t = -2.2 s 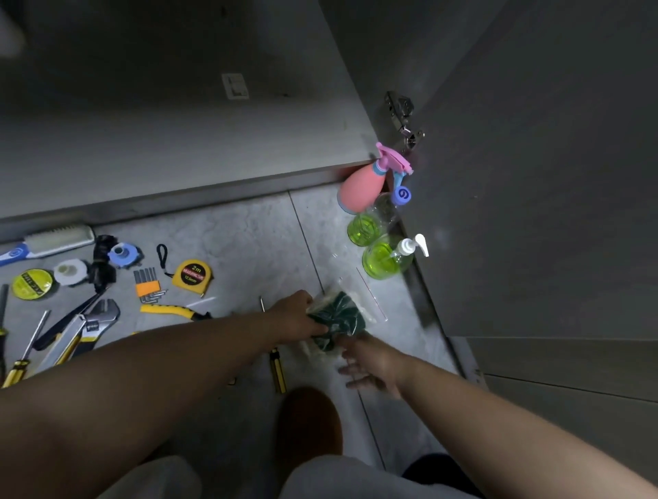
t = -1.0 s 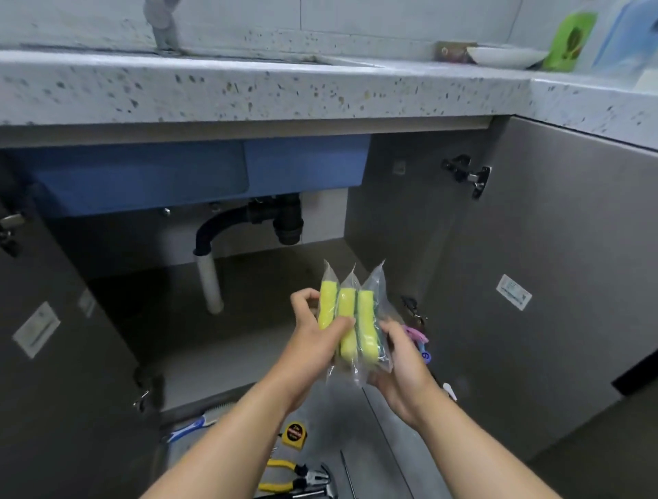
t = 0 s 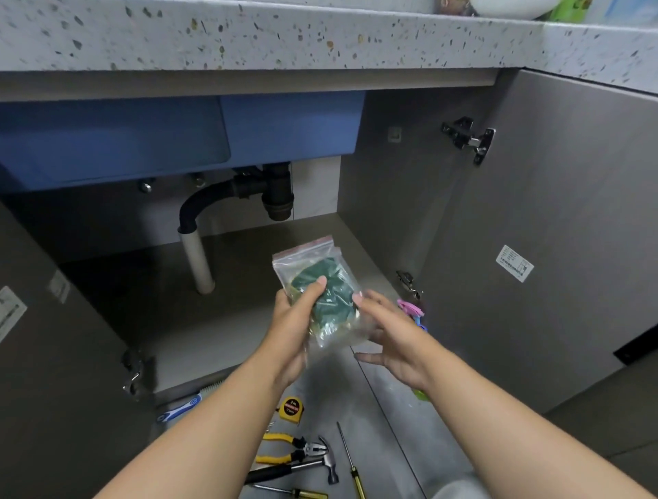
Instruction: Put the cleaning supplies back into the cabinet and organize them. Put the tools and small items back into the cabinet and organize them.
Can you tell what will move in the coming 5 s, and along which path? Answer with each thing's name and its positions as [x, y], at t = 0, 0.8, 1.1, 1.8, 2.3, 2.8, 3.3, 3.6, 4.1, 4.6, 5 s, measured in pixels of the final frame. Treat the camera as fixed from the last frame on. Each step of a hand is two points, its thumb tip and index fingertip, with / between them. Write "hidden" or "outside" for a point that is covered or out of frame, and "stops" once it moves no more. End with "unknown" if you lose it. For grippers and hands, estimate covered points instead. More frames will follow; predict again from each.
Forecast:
bagged yellow-green sponges: [320, 295] [374, 352] [369, 345] stops
blue and white scrub brush: [191, 403] [191, 403] [191, 403] [191, 403] [191, 403] [191, 403] [191, 403] [201, 396] [214, 404] [268, 394] [347, 403]
left hand: [328, 282]/[315, 280] [347, 364]/[341, 369] [322, 376]/[318, 383] [302, 366]/[296, 360] [247, 406]/[238, 398] [186, 455]/[180, 451] [207, 430]/[205, 423] [191, 426]/[195, 397] [196, 420]/[195, 415] [257, 413]/[253, 412] [334, 412]/[335, 411]
right hand: [350, 300]/[357, 286] [379, 361]/[384, 360] [370, 346]/[379, 363] [356, 359]/[364, 367] [291, 378]/[294, 370] [257, 421]/[259, 419] [291, 400]/[294, 396] [290, 408]/[292, 408] [282, 425]/[277, 426] [275, 412]/[272, 415] [342, 402]/[346, 409]

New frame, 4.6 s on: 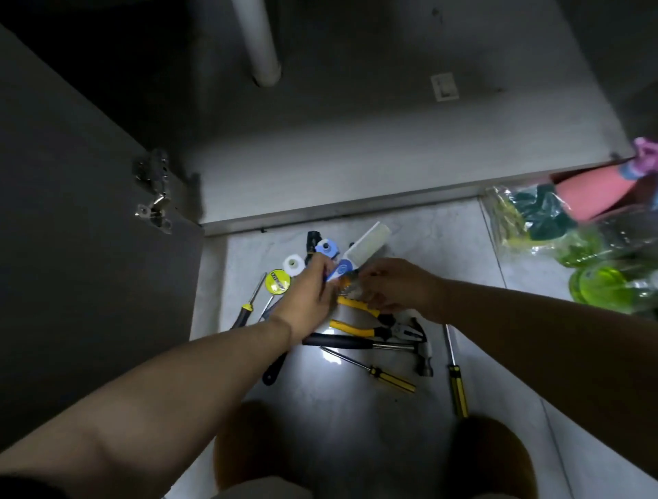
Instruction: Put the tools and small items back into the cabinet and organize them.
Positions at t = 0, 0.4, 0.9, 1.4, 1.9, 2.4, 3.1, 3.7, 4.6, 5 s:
blue and white scrub brush: [353, 257] [476, 297] [560, 310] [554, 281] stops
bundled black cord: [313, 244] [313, 244] [313, 244] [313, 244] [313, 244] [313, 253] [316, 230] [356, 238] [463, 214] [468, 215]
yellow-labelled tape roll: [277, 281] [277, 281] [277, 281] [277, 281] [277, 281] [277, 281] [277, 281] [277, 281] [328, 241] [412, 265]
left hand: [336, 278]/[331, 278] [450, 304]/[451, 303] [442, 306]/[454, 306] [349, 288]/[362, 280] [303, 273]/[297, 249] [309, 269]/[301, 250] [313, 242]/[314, 233] [281, 297]/[278, 273] [343, 245]/[333, 235] [411, 265]/[404, 262]
right hand: [362, 285]/[358, 288] [467, 293]/[469, 303] [555, 317]/[566, 311] [488, 291]/[487, 274] [348, 266]/[336, 246] [344, 258]/[334, 235] [331, 239]/[333, 235] [355, 235]/[360, 244] [461, 246]/[467, 223] [419, 293]/[421, 252]

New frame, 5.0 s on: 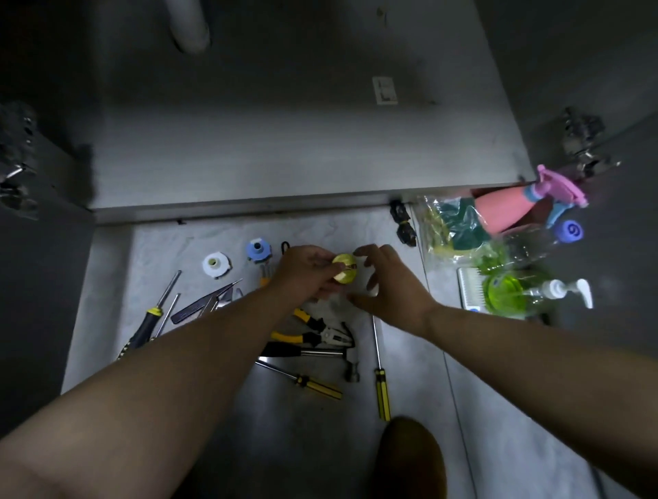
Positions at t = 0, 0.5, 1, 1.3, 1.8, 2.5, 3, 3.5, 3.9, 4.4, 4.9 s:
yellow-labelled tape roll: [345, 269] [400, 268] [410, 264] stops
blue plastic fitting: [258, 250] [258, 250] [258, 250] [258, 250] [263, 247] [269, 243] [360, 223] [355, 214] stops
white plastic fitting: [216, 264] [216, 264] [216, 264] [216, 264] [216, 264] [218, 260] [268, 242] [312, 256] [322, 261] [357, 242] [358, 242]
left hand: [344, 269]/[338, 265] [339, 282]/[345, 271] [328, 303]/[338, 283] [329, 306]/[338, 285] [279, 275]/[286, 262] [221, 260]/[219, 254] [278, 246]/[265, 239] [312, 267]/[310, 249] [315, 272]/[312, 256] [307, 300]/[318, 273] [273, 293]/[285, 271]
right hand: [350, 298]/[355, 256] [390, 276]/[410, 271] [418, 301]/[421, 286] [452, 338]/[453, 316] [318, 274]/[317, 262] [285, 241]/[278, 237] [368, 222]/[362, 222] [341, 253]/[334, 238] [325, 267]/[322, 253] [364, 243]/[362, 235] [328, 280]/[325, 254]

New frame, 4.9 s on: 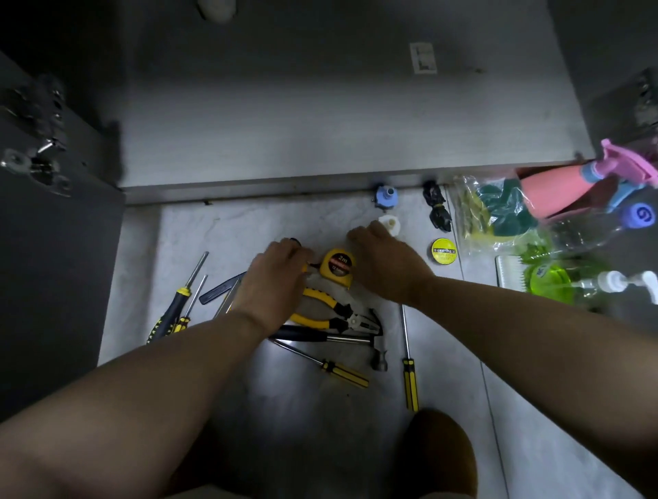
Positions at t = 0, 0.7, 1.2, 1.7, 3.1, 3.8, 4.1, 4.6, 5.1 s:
yellow tape measure: [338, 266] [424, 284] hidden hidden [427, 279] stops
hex key set in orange holder: hidden [306, 267] [307, 265] [363, 262] [414, 234] stops
claw hammer: [325, 335] [325, 335] [325, 335] [325, 335] [325, 335] [325, 335] [325, 335] [325, 335] [361, 340]
adjustable wrench: [248, 304] [248, 304] [248, 304] [248, 304] [256, 301] [285, 318] [281, 317] stops
yellow and silver utility knife: [230, 310] [230, 310] [230, 310] [230, 310] [242, 300] [282, 294] [266, 291] [269, 294] [263, 314]
black-and-yellow grip screwdriver: [177, 301] [177, 301] [177, 301] [177, 301] [227, 272] [265, 269] [257, 278] [246, 275] [236, 284]
small yellow screwdriver: [189, 311] [189, 311] [189, 311] [189, 311] hidden hidden hidden [258, 266] [253, 288]
black tweezers: [221, 289] [221, 289] [221, 289] [221, 289] [242, 271] [274, 262] [285, 261] [278, 255] [277, 256]
left hand: [300, 277]/[312, 255] [288, 268]/[296, 256] [314, 272]/[296, 259] [358, 274]/[357, 263] [227, 321]/[224, 282] [293, 307]/[259, 256] [271, 304]/[250, 261] [276, 305]/[256, 267] [329, 339]/[343, 316]
right hand: [356, 265]/[354, 238] [423, 304]/[417, 261] [397, 283]/[397, 260] [367, 275]/[366, 267] [314, 327]/[321, 284] [341, 282]/[341, 264] [305, 288]/[298, 260] [303, 293]/[291, 256] [413, 305]/[418, 302]

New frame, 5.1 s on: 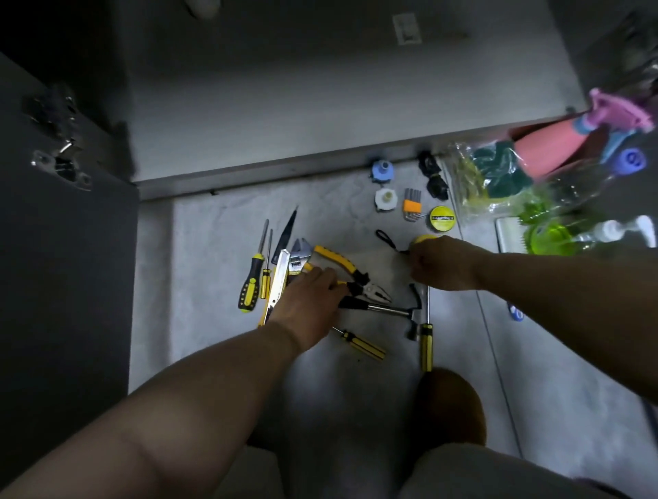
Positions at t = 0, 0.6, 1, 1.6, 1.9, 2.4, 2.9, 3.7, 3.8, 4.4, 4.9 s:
claw hammer: [365, 306] [307, 270] [219, 239] [187, 249] stops
adjustable wrench: [297, 260] [297, 260] [297, 260] [297, 260] [267, 285] [291, 268] [281, 238] [220, 240] [221, 239] [212, 240] [209, 249]
yellow-handled pliers: [352, 276] [352, 276] [352, 276] [352, 276] [352, 276] [352, 276] [352, 276] [352, 276] [352, 276] [346, 272] [352, 221]
yellow and silver utility knife: [277, 285] [277, 285] [277, 285] [277, 285] [277, 285] [285, 305] [299, 302] stops
black-and-yellow grip screwdriver: [254, 271] [254, 271] [254, 271] [254, 271] [254, 271] [261, 248] [254, 256] stops
small yellow screwdriver: [266, 269] [266, 269] [266, 269] [266, 269] [266, 269] [269, 257] [274, 259] [284, 263] stops
left hand: [336, 309]/[348, 288] [273, 291]/[289, 265] [214, 286]/[211, 263] [192, 274]/[184, 269] [193, 272]/[183, 262] [277, 280]/[272, 247] [300, 255]/[292, 243] [232, 281]/[218, 250] [228, 281]/[218, 251] [216, 281]/[209, 254] [192, 287]/[179, 258]
right hand: [414, 272]/[419, 268] [362, 220]/[374, 234] [315, 258]/[314, 244] [298, 260]/[282, 236] [308, 266]/[287, 247] [317, 229]/[308, 226] [301, 205]/[301, 214] [321, 237]/[315, 233] [326, 245]/[325, 233] [338, 271]/[349, 255] [356, 219]/[360, 210]

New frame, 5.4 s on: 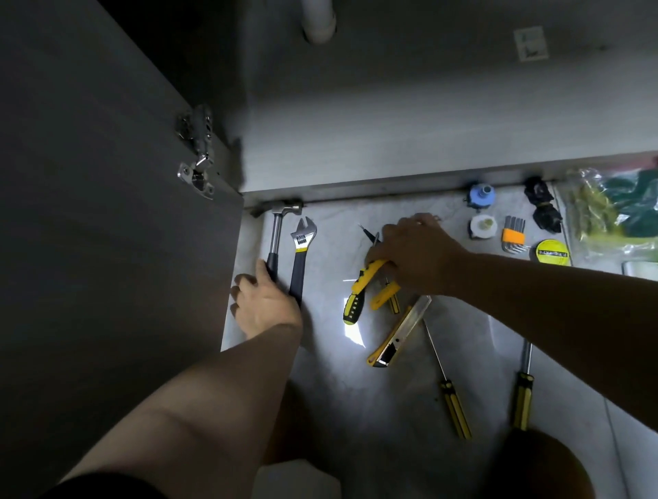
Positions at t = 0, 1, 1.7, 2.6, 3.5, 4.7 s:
yellow-handled pliers: [385, 274] [337, 271] [340, 264] [325, 267] stops
yellow and silver utility knife: [400, 332] [400, 332] [400, 332] [407, 330] [403, 260] [363, 252]
black-and-yellow grip screwdriver: [355, 303] [355, 303] [355, 303] [377, 270] [421, 299] [399, 272]
left hand: [275, 288]/[261, 264] [295, 286]/[286, 265] [352, 289]/[329, 256] [379, 305]/[386, 269] [408, 280]/[393, 283] [367, 288]/[365, 241]
right hand: [380, 266]/[368, 261] [354, 291]/[341, 257] [401, 288]/[381, 262] [425, 320]/[403, 306] [409, 237]/[409, 242] [399, 296]/[395, 280]

